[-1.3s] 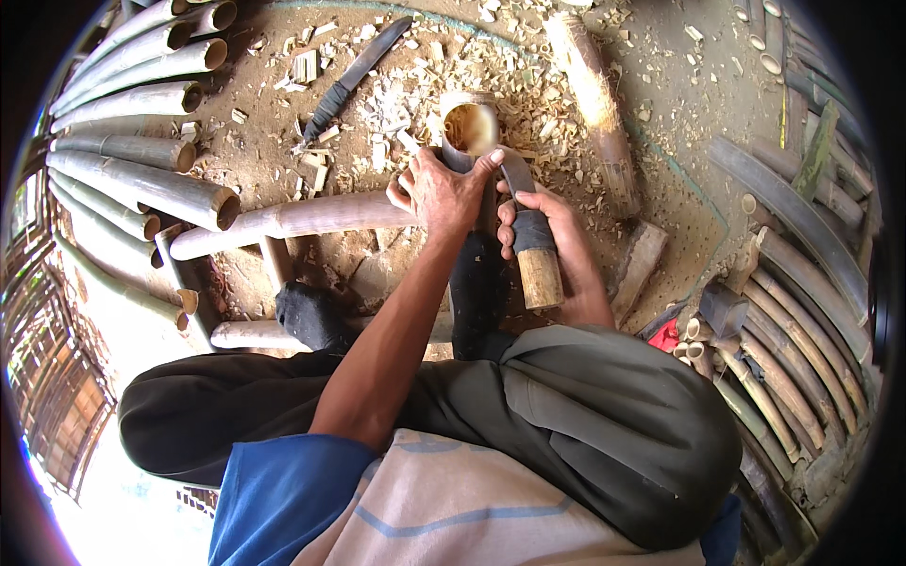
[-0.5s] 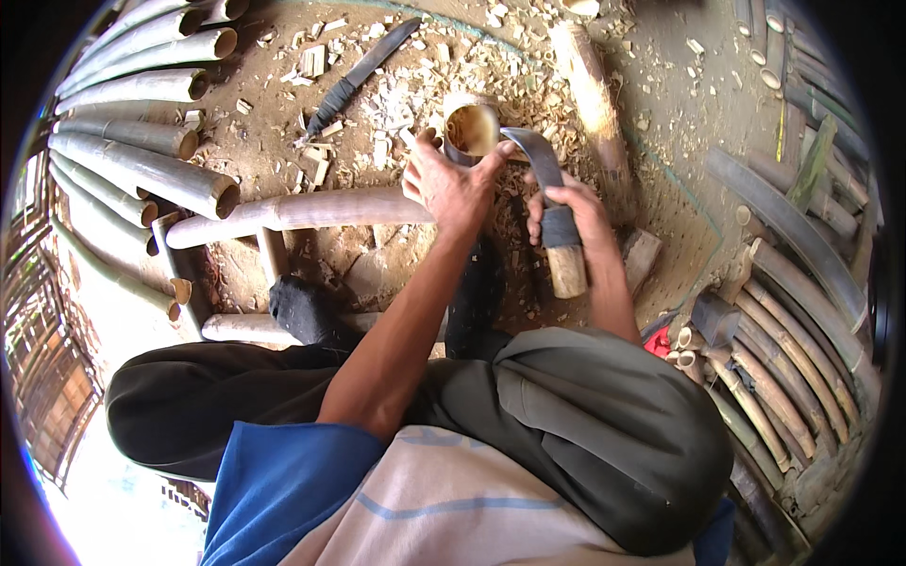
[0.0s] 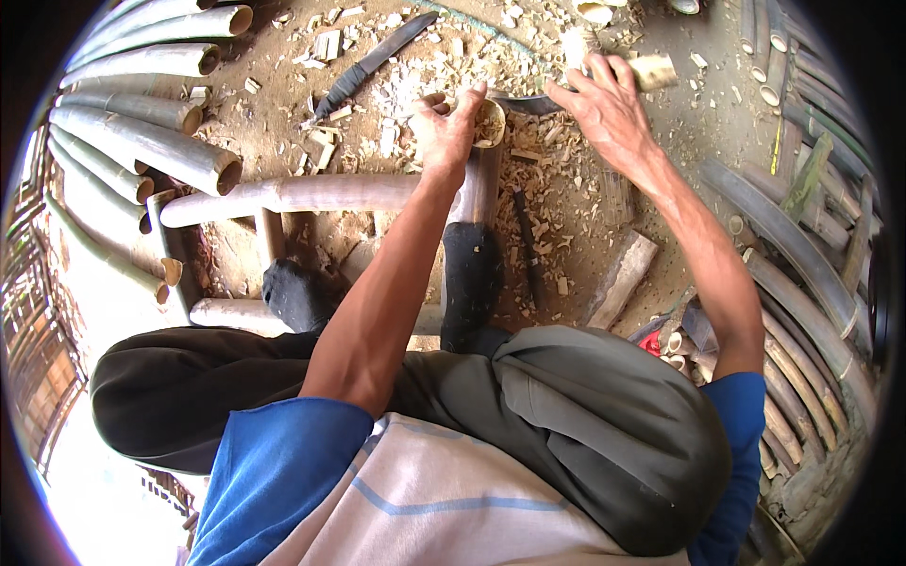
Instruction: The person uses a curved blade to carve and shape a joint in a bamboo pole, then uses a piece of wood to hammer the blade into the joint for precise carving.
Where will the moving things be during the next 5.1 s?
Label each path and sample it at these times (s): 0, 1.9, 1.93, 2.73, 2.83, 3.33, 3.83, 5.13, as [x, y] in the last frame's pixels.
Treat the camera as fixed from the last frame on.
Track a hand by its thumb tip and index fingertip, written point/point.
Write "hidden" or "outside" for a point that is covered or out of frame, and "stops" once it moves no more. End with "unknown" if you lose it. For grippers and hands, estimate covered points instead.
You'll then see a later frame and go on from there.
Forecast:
curved blade with wrapped wooden handle: [580, 92] [566, 109] [577, 118] [568, 210] [564, 207] [590, 213] stops
frayed wooden club: [609, 163] [609, 163] [609, 163] [609, 163] [609, 163] [589, 108] [675, 220] [716, 214]
metal chisel: [529, 255] [529, 255] [529, 255] [530, 225] [577, 309] [571, 57] [567, 106] [553, 104]
left hand: [484, 88]/[440, 100] [449, 99]/[435, 111] [459, 107]/[441, 116] [555, 284]/[602, 243] [573, 296]/[614, 252] [610, 80]/[595, 84] [591, 143]/[572, 139] [602, 152]/[583, 137]
right hand: [574, 104]/[555, 86] [569, 116]/[549, 98] [572, 126]/[558, 107] [542, 297]/[551, 287] [588, 284]/[576, 288] [586, 157]/[614, 145] [652, 240]/[648, 222] [682, 205]/[699, 178]

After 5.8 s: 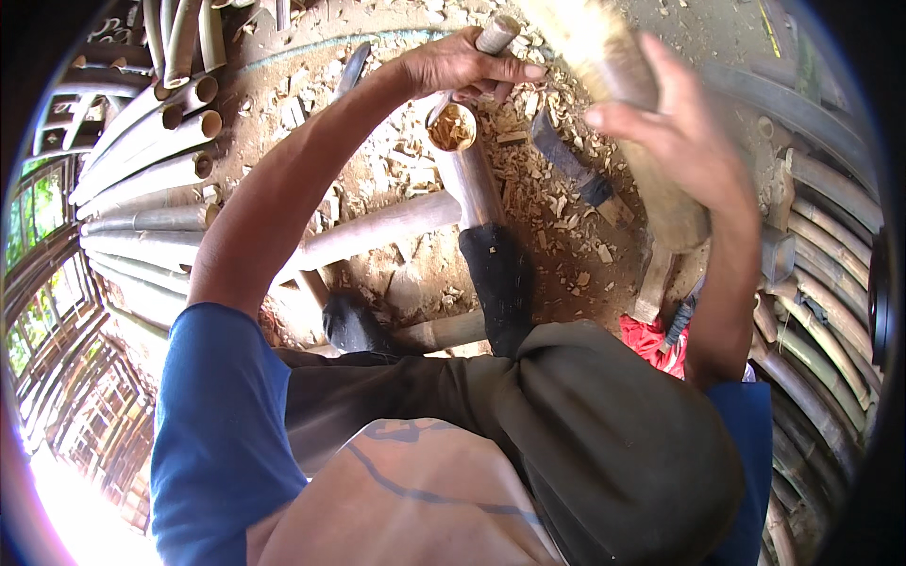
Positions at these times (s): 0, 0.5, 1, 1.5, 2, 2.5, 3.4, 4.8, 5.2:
frayed wooden club: [623, 92] [641, 108] [694, 177] [728, 165] [656, 175] [637, 151] [633, 114] [609, 153] [530, 102]
metal chisel: [474, 64] [513, 129] [521, 130] [504, 127] [515, 160] [512, 126] [484, 62] [499, 119] [363, 104]
left hand: [545, 89]/[524, 87] [566, 140]/[558, 125] [558, 130]/[551, 127] [551, 126]/[542, 114] [559, 170]/[565, 156] [552, 126]/[543, 120] [560, 62]/[541, 71] [546, 126]/[538, 114] [366, 53]/[381, 57]
right hand: [593, 113]/[629, 42] [613, 138]/[629, 67] [661, 215]/[691, 178] [665, 177]/[709, 133] [625, 228]/[656, 184] [608, 210]/[663, 162] [616, 135]/[645, 97] [585, 202]/[629, 133] [554, 162]/[602, 69]

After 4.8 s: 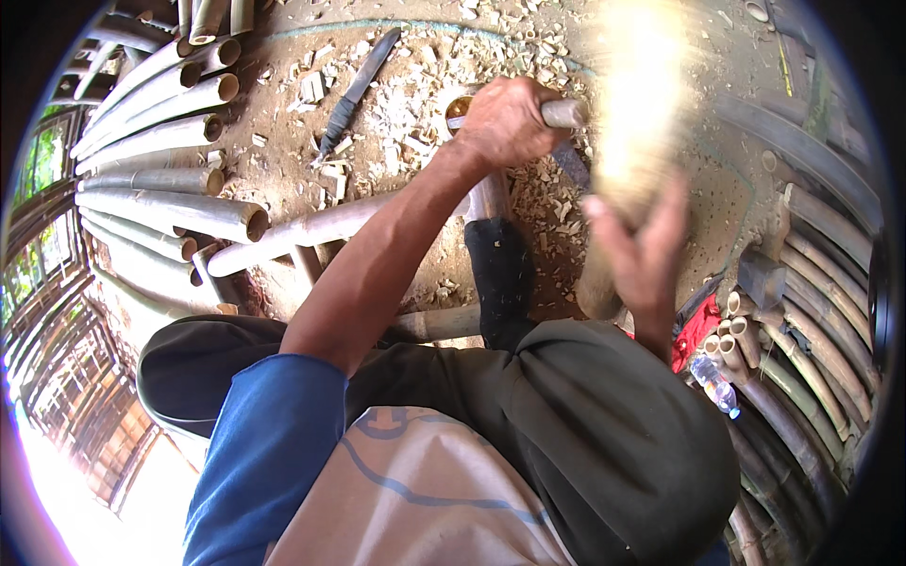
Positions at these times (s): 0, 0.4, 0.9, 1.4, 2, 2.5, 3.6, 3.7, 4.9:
frayed wooden club: [634, 149] [616, 103] [548, 37] [416, 59] [349, 76] [411, 63] [393, 73] [428, 33] [364, 84]
metal chisel: [521, 116] [398, 83] [392, 113] [407, 120] [437, 109] [434, 104] [466, 103] [457, 91] [420, 106]
left hand: [562, 131]/[555, 119] [402, 36]/[414, 43] [389, 65]/[420, 71] [417, 83]/[425, 98] [463, 101]/[475, 100] [455, 87]/[471, 94] [487, 93]/[495, 98] [475, 84]/[491, 82] [438, 75]/[448, 75]
right hand: [596, 202]/[643, 144] [577, 156]/[628, 79] [543, 104]/outside [402, 121]/outside [429, 109]/[356, 42] [479, 95]/[424, 11] [469, 99]/[404, 13] [449, 105]/[378, 7] [440, 104]/[372, 27]

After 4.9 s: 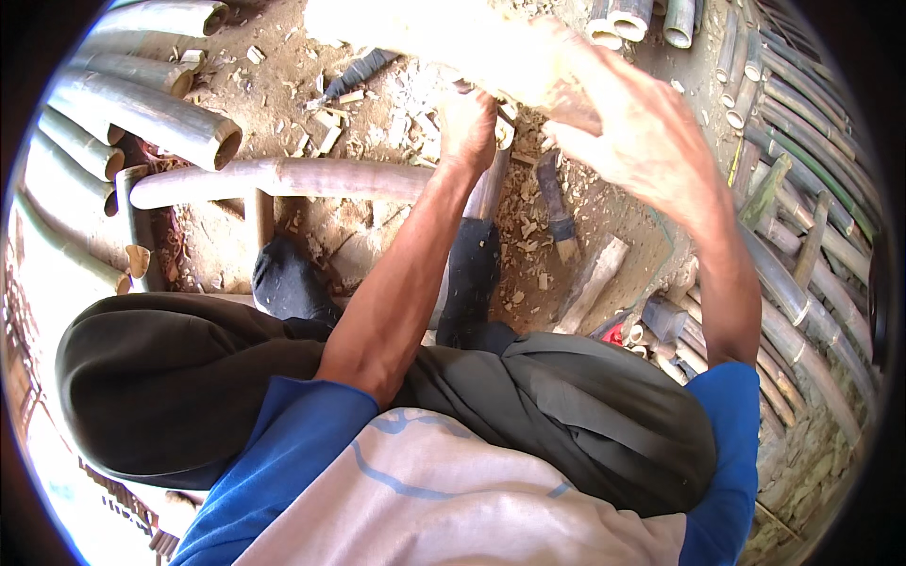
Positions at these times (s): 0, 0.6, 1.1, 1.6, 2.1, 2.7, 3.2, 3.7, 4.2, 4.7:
frayed wooden club: [510, 59] [588, 86] [692, 107] [701, 117] [649, 121] [661, 142] [711, 175] [723, 190] [676, 165] [692, 175]
metal chisel: [467, 93] [533, 130] [551, 125] [555, 120] [551, 128] [568, 141] [567, 148] [570, 159] [562, 175] [559, 167]
left hand: [505, 77]/[506, 80] [575, 122]/[574, 114] [593, 131]/[580, 128] [604, 130]/[582, 125] [587, 147]/[581, 140] [588, 165]/[579, 156] [597, 172]/[592, 149] [602, 182]/[602, 160] [578, 204]/[573, 184] [585, 185]/[580, 176]
right hand: [565, 119]/[563, 28] [598, 158]/[632, 69] [663, 198]/[725, 145] [655, 212]/[722, 168] [630, 209]/[679, 159] [640, 194]/[670, 152] [657, 207]/[711, 172] [695, 226]/[725, 200] [644, 216]/[682, 183] [652, 235]/[707, 202]

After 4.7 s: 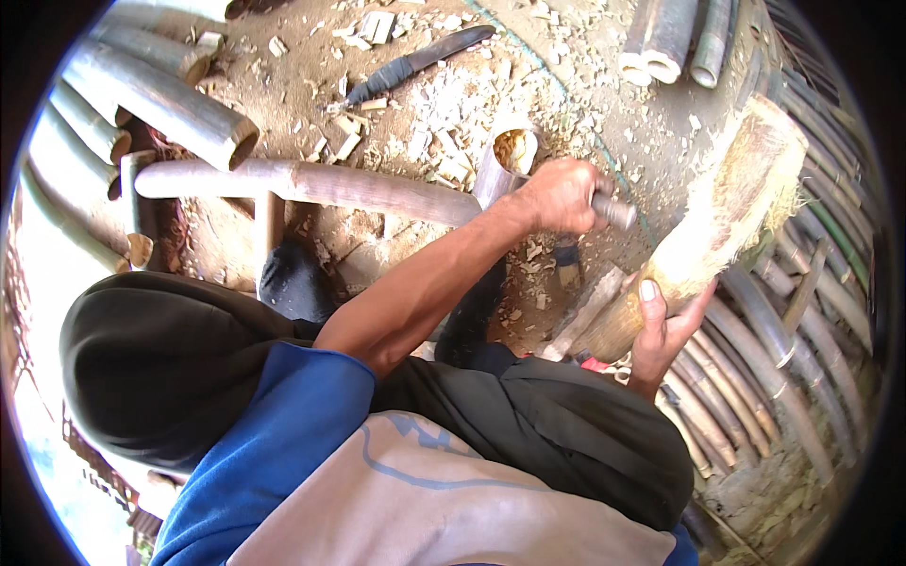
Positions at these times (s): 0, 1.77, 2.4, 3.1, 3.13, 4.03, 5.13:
curved blade with wrapped wooden handle: [566, 249] [566, 249] [566, 249] [566, 249] [566, 249] [578, 173] [571, 151]
frayed wooden club: [705, 233] [662, 218] [629, 192] [533, 246] stops
metal chisel: [573, 197] [576, 111] [564, 81] [627, 259] [626, 246] [630, 182] [630, 182]
left hand: [597, 218]/[593, 208] [561, 91]/[553, 99] [535, 18]/[527, 34] [605, 246]/[638, 212] [599, 212]/[620, 175] [534, 93]/[489, 80] [495, 119]/[465, 101]
right hand: [657, 281]/[713, 255] [621, 252]/[676, 212] [586, 242]/[645, 206] [616, 230]/[620, 211] [616, 224]/[623, 206] [575, 182]/[568, 154] [584, 153]/[556, 132]

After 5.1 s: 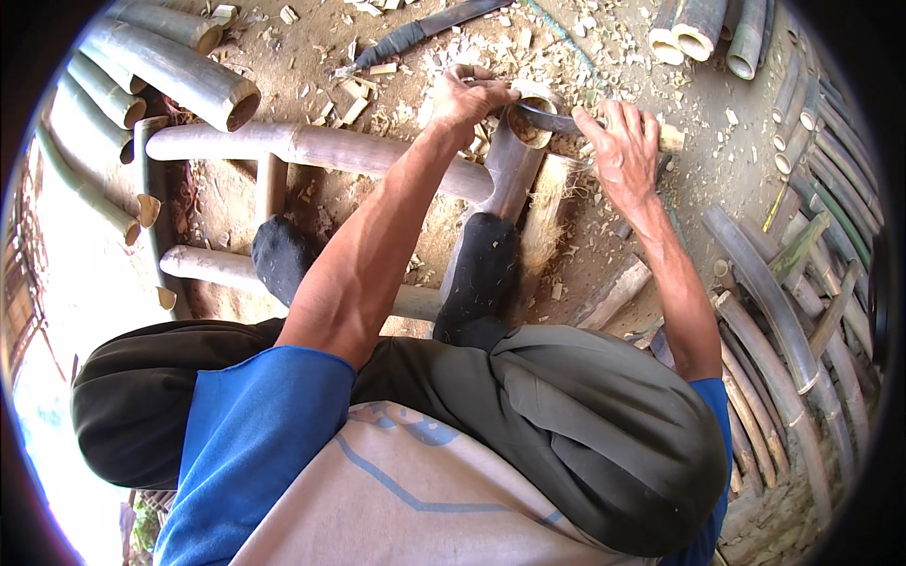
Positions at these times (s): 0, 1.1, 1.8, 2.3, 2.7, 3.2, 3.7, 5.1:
curved blade with wrapped wooden handle: [595, 127] [558, 182] [647, 193] [599, 116] [572, 112] [626, 145] [581, 92] [577, 231]
left hand: [516, 92]/[486, 74] [537, 165]/[475, 144] [516, 112]/[498, 111] [457, 68]/[447, 70] [515, 98]/[476, 83] [510, 103]/[496, 101] [562, 276]/[570, 249] [554, 164]/[481, 123]
right hand: [610, 135]/[580, 110] [564, 171]/[534, 187] [656, 188]/[629, 167] [609, 137]/[593, 105] [594, 124]/[570, 104] [619, 161]/[600, 144] [577, 116]/[601, 112] [570, 207]/[547, 197]

